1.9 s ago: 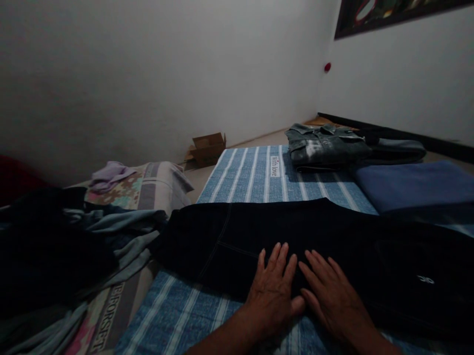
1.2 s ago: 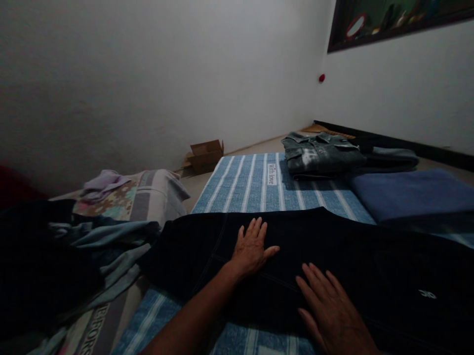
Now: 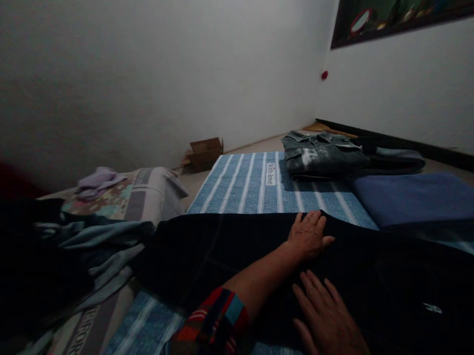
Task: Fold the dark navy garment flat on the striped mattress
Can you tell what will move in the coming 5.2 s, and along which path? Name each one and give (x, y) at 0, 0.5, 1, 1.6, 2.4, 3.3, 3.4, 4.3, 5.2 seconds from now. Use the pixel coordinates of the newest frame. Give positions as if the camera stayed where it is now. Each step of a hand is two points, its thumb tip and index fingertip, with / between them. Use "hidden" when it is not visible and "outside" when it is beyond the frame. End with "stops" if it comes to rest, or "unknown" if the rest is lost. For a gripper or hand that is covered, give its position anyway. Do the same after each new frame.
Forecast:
left hand: (336, 239)/(326, 218) (348, 248)/(333, 226) (297, 242)/(277, 219) (287, 249)/(272, 225) (276, 231)/(261, 213) (269, 234)/(253, 216) (269, 234)/(253, 216) (259, 246)/(254, 225) (265, 246)/(256, 228)
right hand: (299, 314)/(293, 290) (302, 322)/(296, 299) (300, 316)/(292, 288) (294, 310)/(293, 278) (297, 310)/(294, 278) (297, 310)/(293, 279) (297, 310)/(293, 279) (256, 239)/(261, 225) (254, 216)/(259, 218)

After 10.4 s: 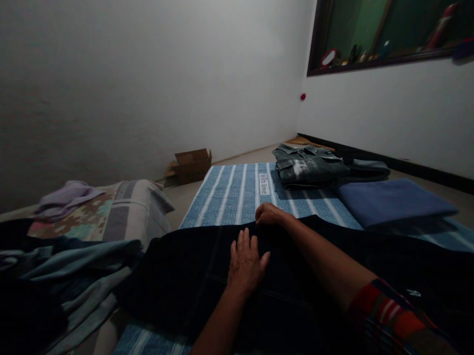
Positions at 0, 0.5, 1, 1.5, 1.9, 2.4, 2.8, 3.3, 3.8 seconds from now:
folded gray-green denim garment: (308, 167) (308, 167) (308, 167) (308, 167) (308, 167) (308, 167) (308, 167) (303, 164) (296, 158)
right hand: (253, 224)/(254, 221) (252, 222)/(254, 220) (252, 223)/(254, 220) (252, 223)/(254, 220) (252, 223)/(254, 220) (256, 216)/(258, 213) (292, 179)/(289, 165) (297, 171)/(293, 162) (297, 164)/(294, 154)

